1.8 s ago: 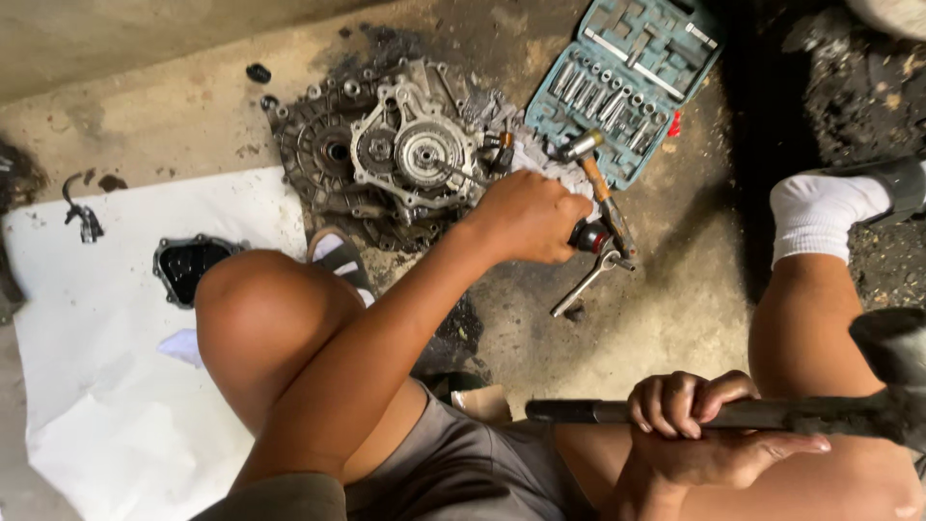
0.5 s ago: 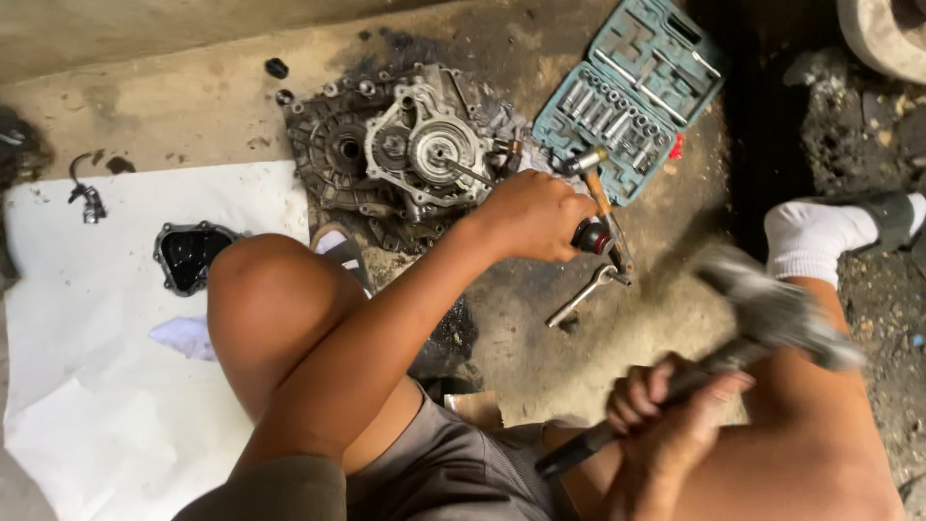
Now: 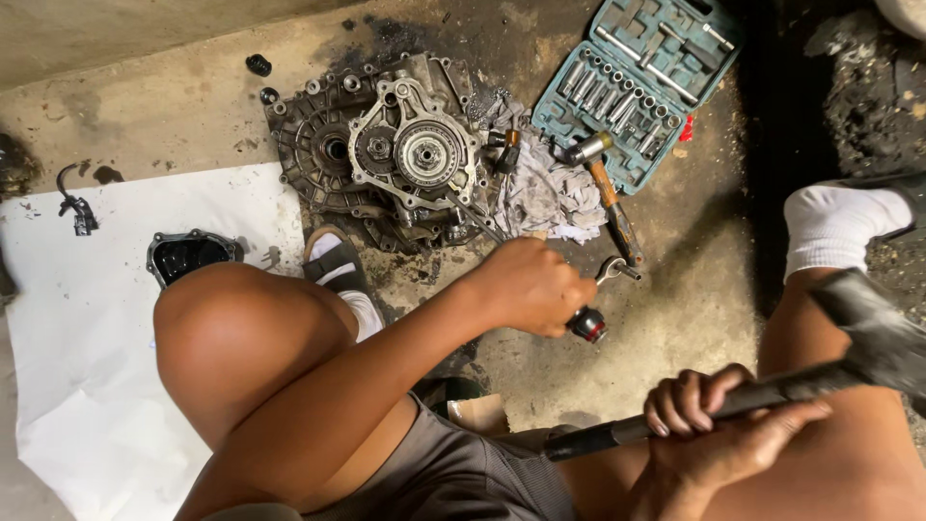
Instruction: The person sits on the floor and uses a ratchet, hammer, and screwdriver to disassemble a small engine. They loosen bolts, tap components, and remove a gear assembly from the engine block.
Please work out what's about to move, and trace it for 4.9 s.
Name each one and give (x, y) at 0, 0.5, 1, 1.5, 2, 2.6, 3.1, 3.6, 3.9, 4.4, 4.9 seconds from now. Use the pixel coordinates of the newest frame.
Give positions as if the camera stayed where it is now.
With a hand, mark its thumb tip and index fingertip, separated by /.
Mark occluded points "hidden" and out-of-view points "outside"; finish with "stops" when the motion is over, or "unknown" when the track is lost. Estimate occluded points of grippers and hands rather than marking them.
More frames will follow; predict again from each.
ball-peen hammer: (774, 391) (721, 342) (672, 338) (646, 342) (736, 360) (673, 329) (664, 314) (644, 317) (639, 325) (627, 333) (628, 333)
black and red handled screwdriver: (528, 268) (530, 224) (536, 201) (538, 195) (534, 243) (525, 239) (526, 237) (532, 210) (387, 56) (416, 51) (405, 45)
left hand: (558, 320)/(558, 298) (572, 265)/(562, 244) (580, 238)/(577, 221) (587, 230)/(583, 205) (572, 292)/(566, 263) (558, 282)/(550, 264) (555, 281)/(555, 260) (586, 240)/(566, 218) (445, 27)/(424, 51) (462, 14)/(469, 35) (454, 8)/(459, 40)
right hand: (825, 420)/(715, 424) (758, 361)/(672, 374) (707, 359)/(632, 384) (710, 349)/(643, 375) (791, 359)/(706, 379) (716, 317)/(655, 353) (700, 306)/(645, 343) (681, 300)/(632, 338) (673, 306)/(625, 343) (663, 310)/(616, 348) (662, 313)/(614, 350)

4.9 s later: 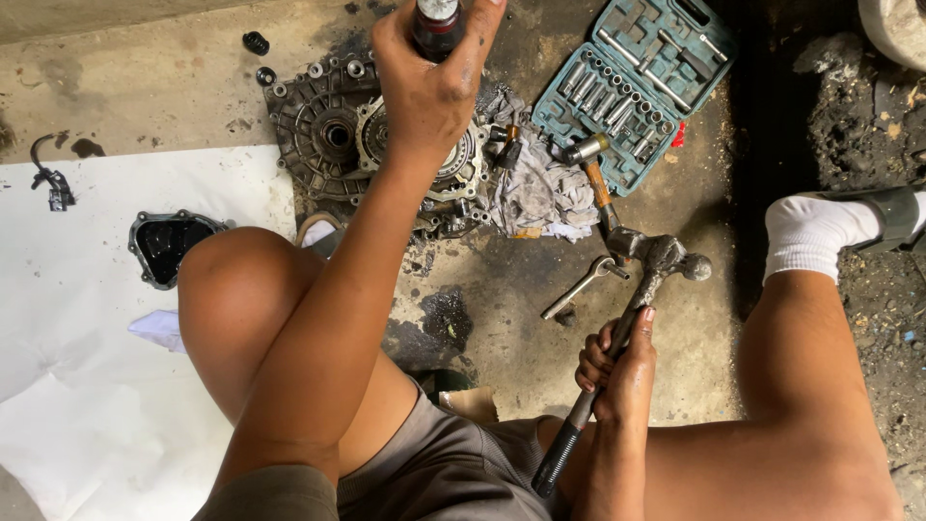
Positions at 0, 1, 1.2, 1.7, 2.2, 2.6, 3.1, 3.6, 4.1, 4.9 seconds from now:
ball-peen hammer: (625, 330) (621, 328) (621, 328) (619, 327) (665, 280) (785, 60) (797, 250) (584, 50) (579, 49) (832, 217)
black and red handled screwdriver: (435, 36) (437, 40) (437, 40) (441, 40) (410, 34) (452, 64) (447, 59) (447, 66) (455, 61) (350, 52)
left hand: (490, 3)/(489, 34) (490, 15)/(480, 51) (489, 17)/(474, 56) (494, 20)/(483, 45) (466, 11)/(447, 40) (491, 47)/(485, 73) (493, 39)/(476, 53) (491, 53)/(477, 73) (503, 58)/(486, 87) outside/(373, 52)
right hand: (659, 312)/(611, 346) (652, 311)/(606, 346) (651, 310)/(606, 346) (648, 310)/(604, 346) (672, 286)/(644, 324) (792, 117)/(757, 236) (664, 101)/(685, 183) (692, 77)/(703, 166) (716, 76)/(714, 167) (874, 209)/(766, 289)

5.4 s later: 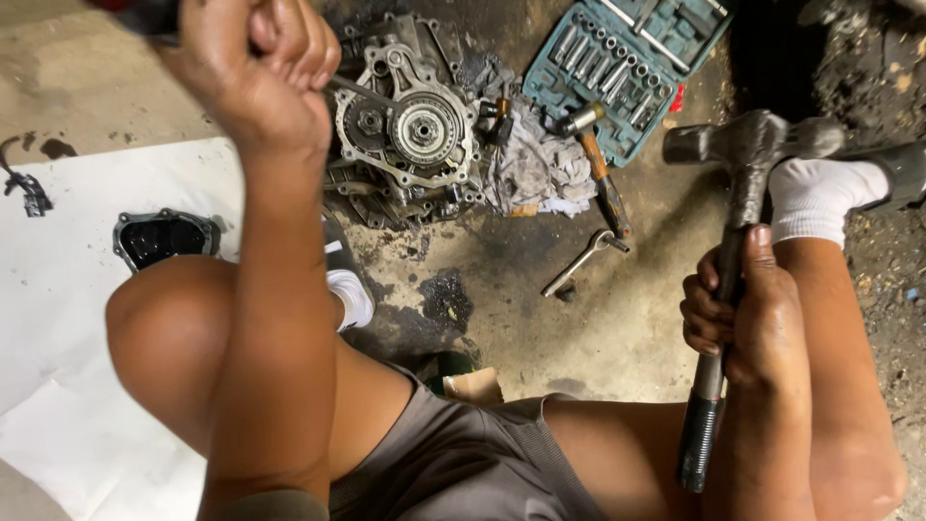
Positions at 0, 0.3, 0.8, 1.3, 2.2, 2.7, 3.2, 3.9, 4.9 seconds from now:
ball-peen hammer: (734, 260) (725, 258) (687, 224) (674, 222) (673, 236) (668, 236) (659, 231) (549, 290) (547, 275)
black and red handled screwdriver: (239, 36) (273, 74) (351, 62) (353, 50) (355, 65) (402, 87) (379, 71) (168, 25) (154, 95)
left hand: outside/(262, 50) (330, 35)/(310, 70) (429, 32)/(385, 76) (447, 17)/(401, 45) (440, 24)/(398, 71) (475, 45)/(426, 81) (444, 18)/(407, 72) outside/(227, 16) outside/(205, 66)
right hand: (763, 224)/(715, 283) (758, 228)/(710, 284) (708, 222)/(674, 267) (692, 224)/(662, 268) (689, 242)/(661, 282) (684, 242)/(658, 283) (668, 233)/(648, 273) (535, 270)/(541, 274) (536, 255)/(528, 263)

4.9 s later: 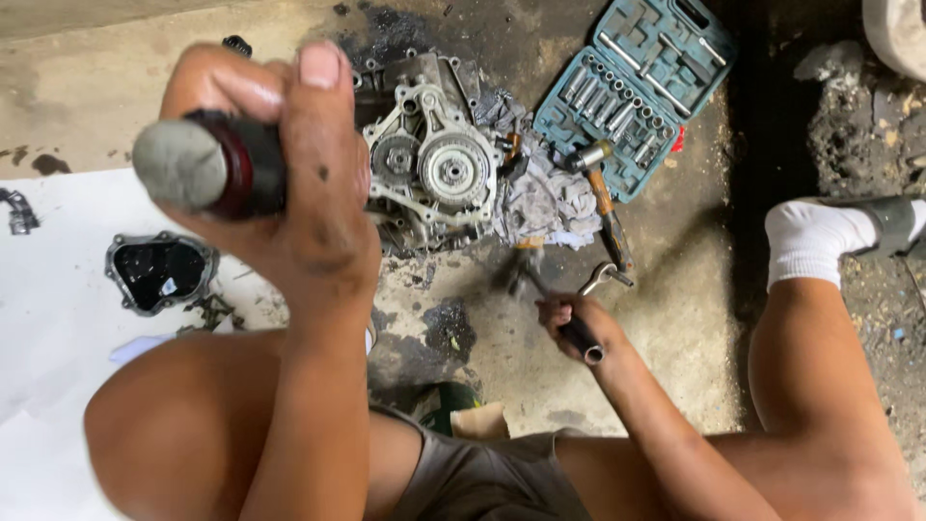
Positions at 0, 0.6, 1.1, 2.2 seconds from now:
ball-peen hammer: (557, 310) (516, 316) stops
black and red handled screwdriver: (253, 166) (355, 342) (103, 247) (168, 232)
left hand: (308, 58)/(302, 135) (451, 321)/(367, 306) (155, 221)/(194, 226) (244, 190)/(196, 204)
right hand: (548, 290)/(540, 298) (497, 339)/(510, 326) (530, 304)/(526, 299) (415, 198)/(478, 120)

